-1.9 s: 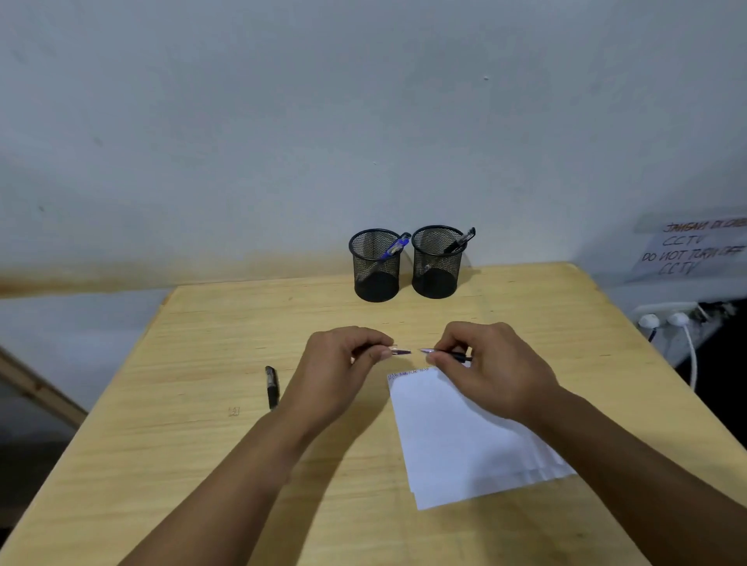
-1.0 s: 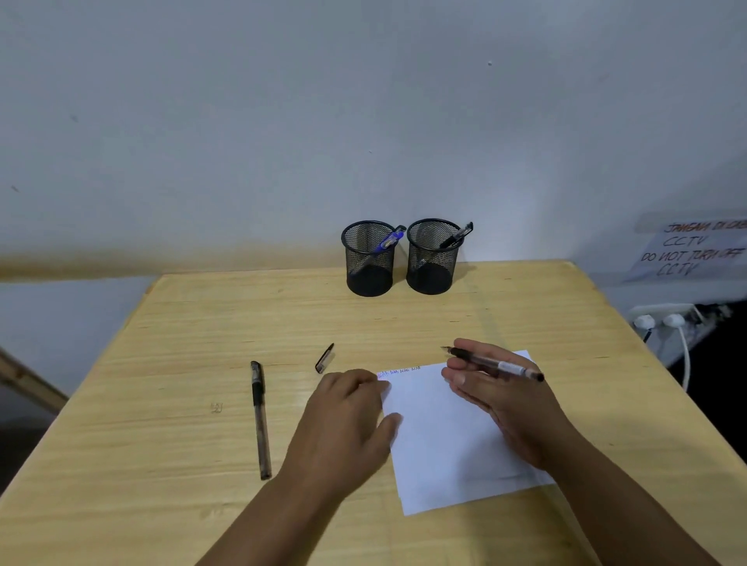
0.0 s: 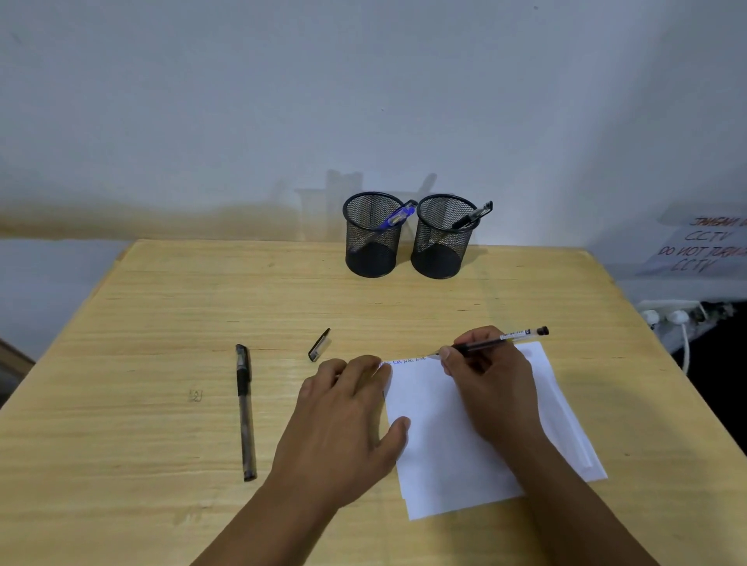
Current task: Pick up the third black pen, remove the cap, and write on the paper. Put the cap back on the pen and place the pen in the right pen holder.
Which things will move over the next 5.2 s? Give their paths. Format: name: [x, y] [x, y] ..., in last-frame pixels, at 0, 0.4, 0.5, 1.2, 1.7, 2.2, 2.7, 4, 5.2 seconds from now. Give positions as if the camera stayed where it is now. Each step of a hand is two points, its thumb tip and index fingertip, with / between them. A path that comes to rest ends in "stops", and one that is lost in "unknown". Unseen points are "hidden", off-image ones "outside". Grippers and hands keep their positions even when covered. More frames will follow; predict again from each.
black gel pen: [491, 342] [489, 335] [491, 338] [489, 340] [491, 339] [495, 338] [491, 335] [519, 334] [534, 377]
clear pen cap with black clip: [319, 344] [319, 344] [319, 344] [319, 344] [319, 344] [319, 344] [319, 344] [319, 344] [346, 355]
left hand: [403, 418]/[389, 370] [404, 417]/[391, 367] [405, 415]/[391, 363] [404, 416]/[389, 366] [404, 416]/[389, 365] [405, 416]/[390, 366] [403, 415]/[388, 363] [406, 415]/[390, 363] [346, 358]/[347, 359]
right hand: [446, 347]/[456, 351] [445, 344]/[455, 347] [445, 349]/[455, 348] [444, 350]/[452, 354] [446, 348]/[455, 351] [448, 347]/[455, 350] [448, 347]/[456, 349] [470, 337]/[477, 342] [472, 383]/[481, 387]

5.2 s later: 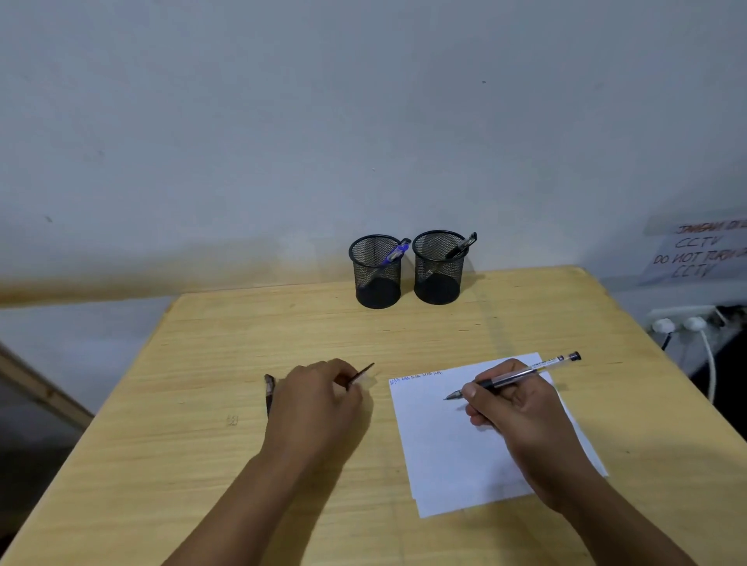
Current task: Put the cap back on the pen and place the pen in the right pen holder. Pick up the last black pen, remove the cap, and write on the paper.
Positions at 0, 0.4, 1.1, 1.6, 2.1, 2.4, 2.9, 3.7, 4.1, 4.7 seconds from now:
black gel pen: [514, 376] [498, 376] [492, 408] [493, 363] [493, 244] [472, 243] [459, 251] [448, 256] stops
black gel pen: [270, 399] [270, 399] [270, 399] [270, 399] [270, 399] [270, 399] [270, 399] [270, 399] [264, 437] [334, 442]
clear pen cap with black clip: [358, 375] [417, 399] [429, 416] [445, 376] hidden hidden hidden hidden hidden hidden
clear pen cap with black clip: [270, 385] [270, 385] [270, 385] [270, 385] [270, 385] [270, 385] [270, 385] [272, 390] [274, 393] [307, 438]
left hand: [358, 376]/[359, 378] [410, 413]/[417, 403] [424, 426]/[426, 415] [440, 388]/[438, 376] [448, 290]/[423, 276] [455, 278]/[434, 277] [449, 267]/[432, 271] [290, 358]/[317, 344] [260, 394]/[285, 381] [313, 440]/[317, 431]
right hand: [466, 388]/[474, 391] [453, 391]/[462, 391] [439, 422]/[446, 414] [459, 378]/[470, 376] [517, 265]/[508, 259] [486, 232]/[484, 234] [462, 241]/[465, 233] [348, 377]/[354, 369] [261, 429]/[278, 410] [340, 450]/[340, 439]

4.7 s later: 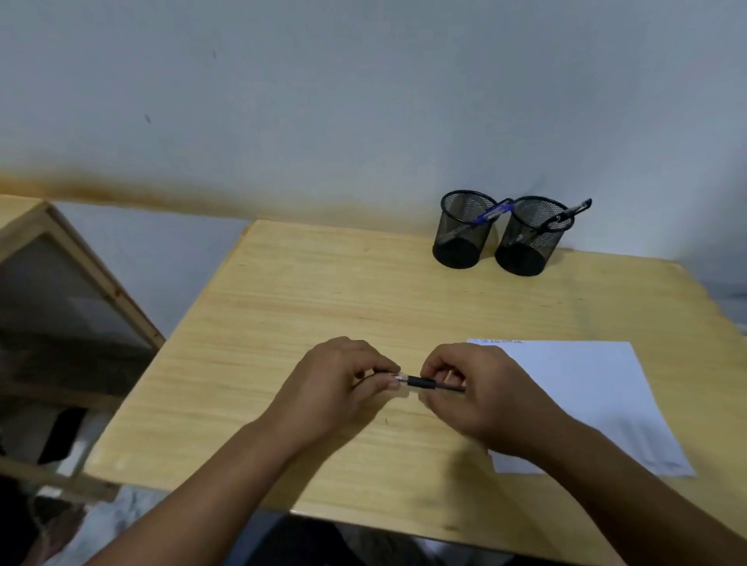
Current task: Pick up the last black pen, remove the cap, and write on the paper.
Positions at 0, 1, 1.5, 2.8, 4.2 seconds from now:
black gel pen: [437, 385] [546, 410] [581, 411] [594, 331] [592, 335]
clear pen cap with black clip: [391, 377] [488, 401] [429, 340] [435, 333] [435, 333]
left hand: [400, 380]/[401, 373] [489, 396]/[500, 397] [431, 344]/[434, 333] [494, 407]/[475, 361] [495, 405]/[476, 357]
right hand: [424, 395]/[425, 385] [505, 406]/[503, 403] [565, 382]/[559, 371] [549, 330]/[552, 325] [550, 333]/[552, 340]

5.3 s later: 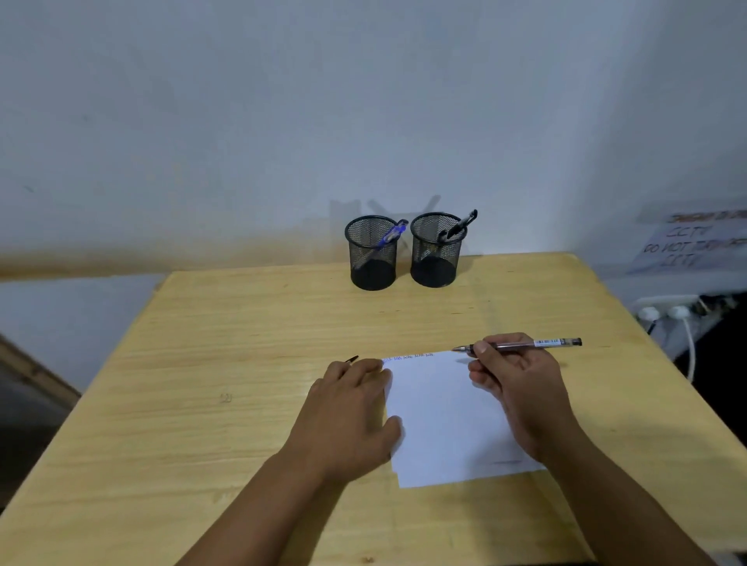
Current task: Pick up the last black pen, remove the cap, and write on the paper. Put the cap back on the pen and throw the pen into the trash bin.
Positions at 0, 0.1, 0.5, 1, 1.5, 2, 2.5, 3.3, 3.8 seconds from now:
black gel pen: [518, 345] [518, 351] [527, 369] [529, 401] [565, 408] [589, 429] outside outside hidden
clear pen cap with black clip: [351, 359] [351, 359] [349, 361] [345, 362] [462, 397] [517, 422] [676, 436] hidden hidden
left hand: [396, 419]/[391, 384] [395, 417]/[390, 384] [389, 399]/[384, 356] [347, 362]/[353, 360] [460, 408]/[466, 395] [516, 428]/[530, 419] [676, 447]/[694, 440] outside outside
right hand: [479, 346]/[479, 347] [478, 353]/[479, 353] [486, 370]/[487, 369] [486, 403]/[487, 398] [517, 405]/[520, 403] [543, 425]/[549, 422] [723, 453]/[713, 443] outside outside

